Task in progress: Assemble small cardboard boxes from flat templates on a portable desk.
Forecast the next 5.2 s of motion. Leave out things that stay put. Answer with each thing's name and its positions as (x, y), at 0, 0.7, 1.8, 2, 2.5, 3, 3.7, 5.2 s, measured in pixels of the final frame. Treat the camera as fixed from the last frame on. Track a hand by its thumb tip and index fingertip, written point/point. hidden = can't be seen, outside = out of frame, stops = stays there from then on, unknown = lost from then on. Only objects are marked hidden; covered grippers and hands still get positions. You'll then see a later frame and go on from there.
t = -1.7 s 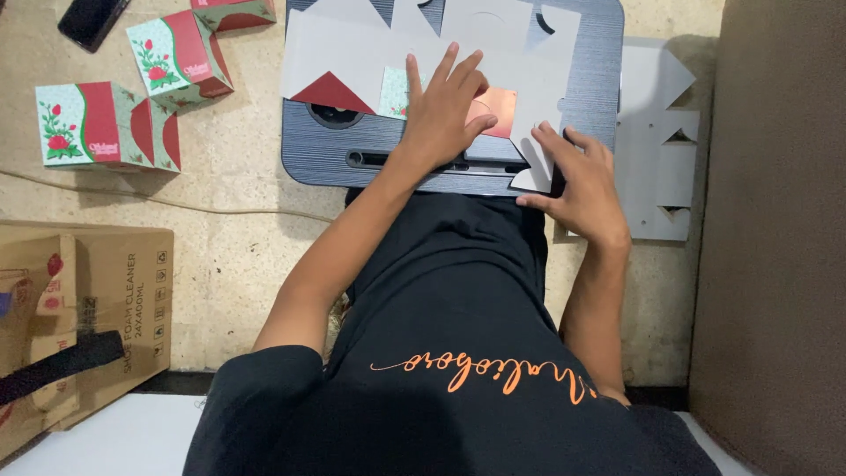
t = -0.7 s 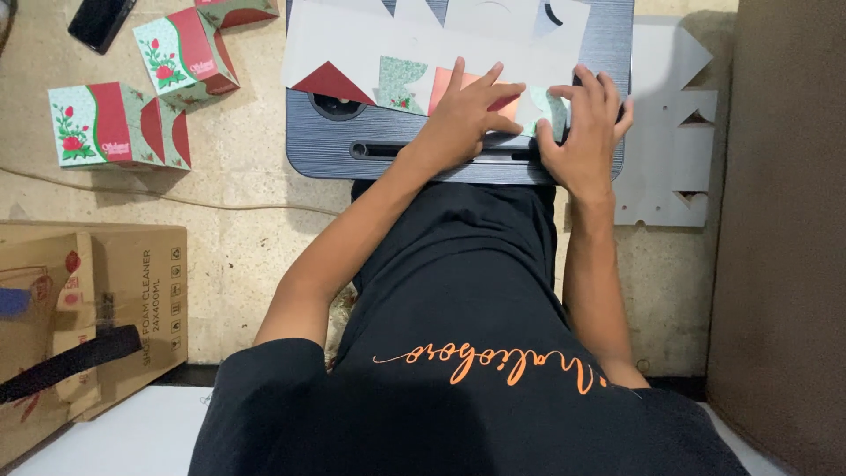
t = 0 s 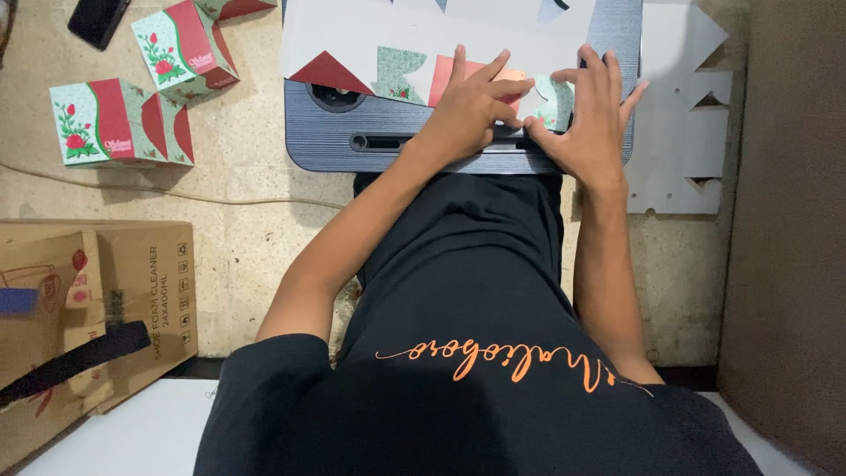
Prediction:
red and green cardboard box template: (431, 40) (434, 41) (434, 22) (433, 15) (448, 10) outside outside outside
left hand: (483, 121)/(521, 128) (495, 114)/(509, 130) (508, 103)/(513, 102) (508, 90)/(503, 102) (470, 74)/(496, 42) (467, 72)/(473, 54) (493, 105)/(474, 39) (491, 100)/(479, 42)
right hand: (530, 120)/(553, 82) (559, 132)/(554, 57) (567, 113)/(579, 62) (564, 107)/(582, 62) (525, 127)/(525, 101) (481, 152)/(492, 131) (484, 124)/(596, 43) (525, 110)/(520, 76)

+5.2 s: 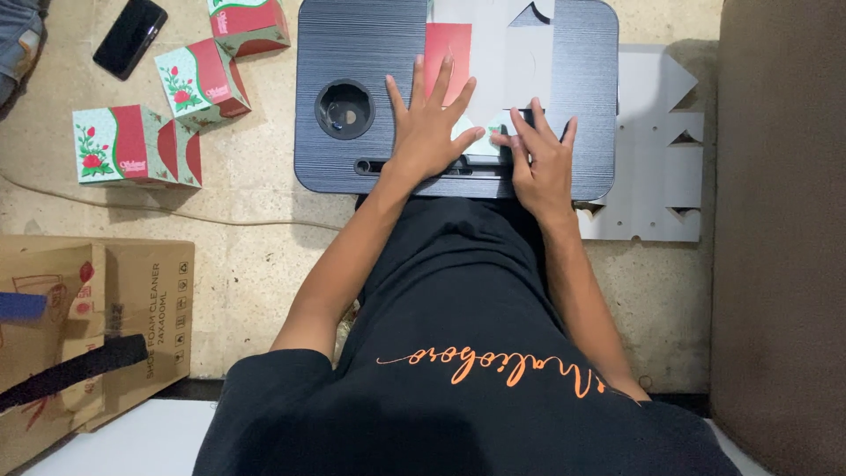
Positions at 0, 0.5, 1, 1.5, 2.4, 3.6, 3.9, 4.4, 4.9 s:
red and green cardboard box template: (486, 29) (486, 29) (488, 27) (496, 28) (503, 38) (494, 43) (493, 42) stops
left hand: (484, 129)/(474, 79) (483, 129)/(474, 79) (477, 122)/(475, 77) (480, 130)/(478, 84) (493, 152)/(484, 84) (485, 153)/(486, 103) stops
right hand: (515, 138)/(510, 108) (486, 144)/(509, 95) (501, 145)/(495, 136) (500, 136)/(557, 86) (488, 153)/(499, 120) (488, 112)/(508, 83) (493, 87)/(513, 62) (482, 107)/(510, 68) (484, 162)/(495, 135)

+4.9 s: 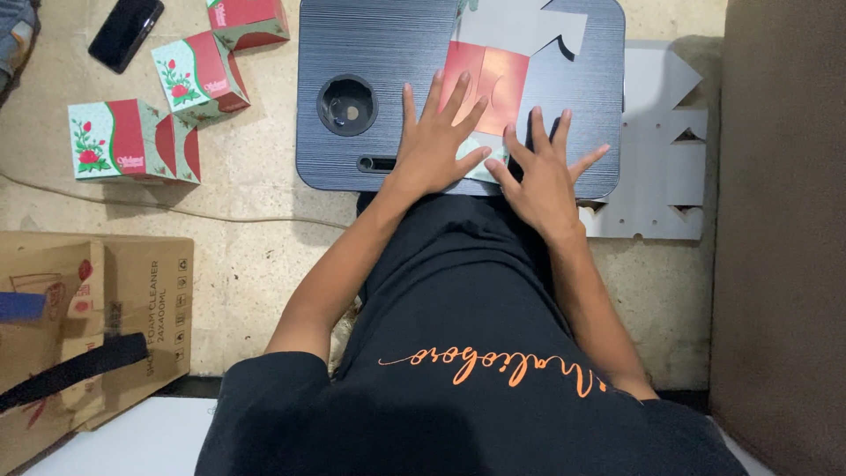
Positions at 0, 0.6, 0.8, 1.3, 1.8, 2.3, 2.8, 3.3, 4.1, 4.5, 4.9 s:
red and green cardboard box template: (494, 37) (498, 36) (499, 35) (497, 35) (512, 52) (494, 85) (489, 88) (483, 105) stops
left hand: (489, 150)/(487, 99) (489, 150)/(490, 98) (491, 150)/(490, 98) (490, 147)/(489, 93) (485, 143)/(485, 95) (524, 197)/(519, 127) (506, 164)/(478, 107) (478, 174)/(473, 131) (481, 151)/(470, 141) (489, 152)/(513, 99) (481, 150)/(514, 113)
right hand: (489, 160)/(500, 132) (486, 120)/(512, 99) (489, 96)/(515, 79) (497, 79)/(523, 53) (498, 144)/(510, 118) (462, 193)/(467, 158) (480, 212)/(481, 184) (477, 210)/(475, 183) (476, 187)/(491, 135) (497, 179)/(532, 127) (513, 160)/(541, 110)

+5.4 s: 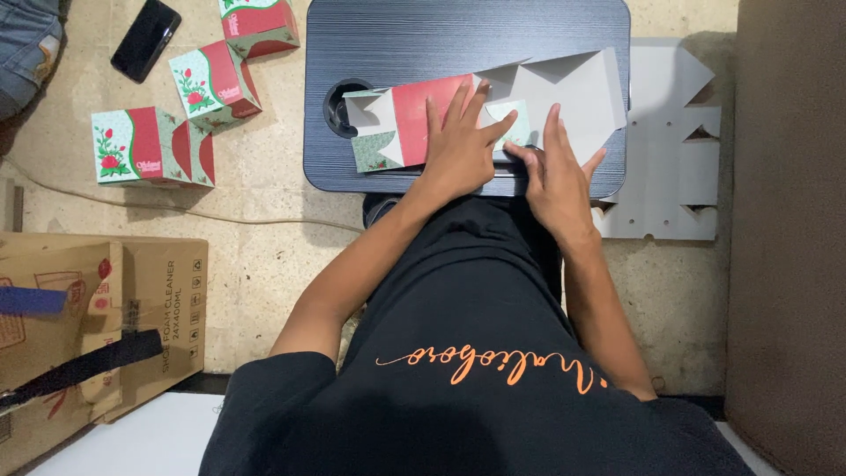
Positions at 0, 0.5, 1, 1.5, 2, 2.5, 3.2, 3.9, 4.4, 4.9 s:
red and green cardboard box template: (485, 111) (483, 110) (468, 115) (467, 114) (456, 117) (456, 118) (456, 118) (457, 117) (455, 114) (454, 110)
left hand: (490, 144)/(517, 116) (482, 146)/(514, 119) (496, 147)/(489, 132) (491, 148)/(511, 116) (514, 153)/(501, 110) (513, 146)/(502, 111) (507, 146)/(502, 109) stops
right hand: (526, 153)/(562, 105) (561, 155)/(588, 105) (565, 189)/(577, 144) (560, 164)/(569, 127) (553, 144)/(567, 113) (518, 144)/(569, 98) (521, 142)/(566, 98) (563, 134)/(602, 102) (575, 139)/(587, 110) (522, 155)/(508, 114)

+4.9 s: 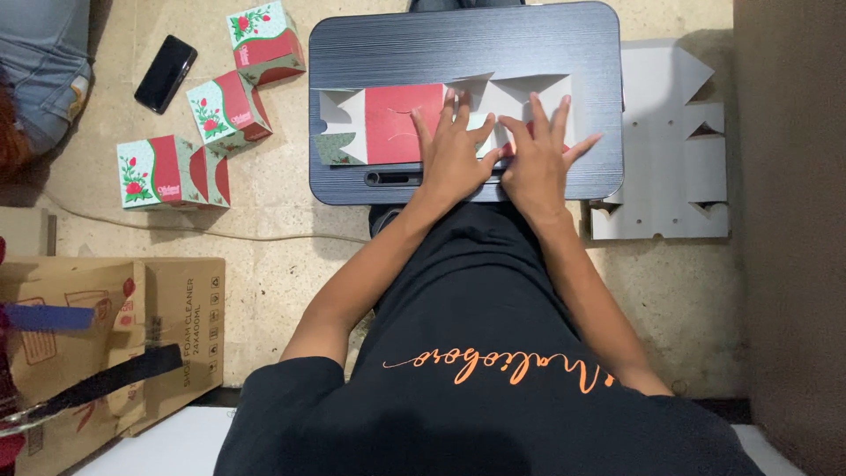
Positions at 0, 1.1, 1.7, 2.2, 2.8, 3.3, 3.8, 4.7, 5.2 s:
red and green cardboard box template: (449, 122) (437, 116) (437, 111) (442, 109) (437, 105) stops
left hand: (501, 151)/(495, 119) (492, 148)/(487, 106) (497, 144)/(514, 111) (519, 132)/(517, 118) (520, 132)/(522, 130) (528, 148)/(541, 120) (548, 161)/(544, 107) (548, 163)/(547, 97) (548, 162)/(547, 101)
right hand: (518, 161)/(502, 122) (493, 146)/(520, 76) (499, 148)/(507, 97) (586, 133)/(573, 89) (560, 125)/(567, 91) (554, 127)/(555, 110) (555, 145)/(552, 104) (559, 126)/(557, 101) (561, 104)/(564, 77)

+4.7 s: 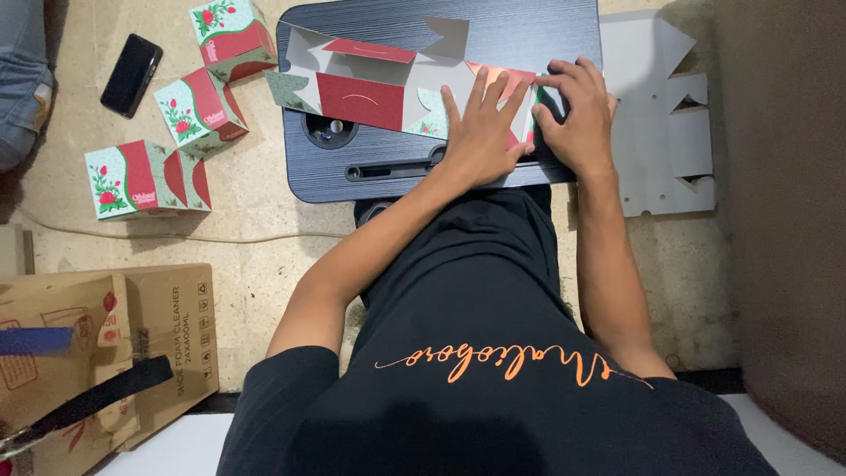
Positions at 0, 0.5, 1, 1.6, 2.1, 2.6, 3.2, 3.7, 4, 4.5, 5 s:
red and green cardboard box template: (415, 93) (414, 92) (411, 88) (409, 96) (409, 94) (410, 83) (479, 69) (492, 51) (492, 51) (503, 56) (507, 57)
left hand: (531, 147)/(526, 79) (531, 146)/(526, 82) (528, 145)/(525, 81) (528, 142)/(526, 88) (434, 161)/(441, 147) (369, 138)/(358, 114) (391, 145)/(390, 115) (427, 104)/(391, 51) (421, 90)/(397, 54) (442, 97)/(434, 105) (448, 106)/(437, 104)
right hand: (540, 108)/(536, 83) (541, 85)/(542, 57) (540, 75)/(542, 52) (537, 61)/(540, 50) (523, 89)/(532, 61) (529, 115)/(532, 113) (557, 95)/(555, 91) (510, 106)/(510, 94) (523, 103)/(513, 97) (525, 96)/(510, 99) (517, 101)/(508, 91)

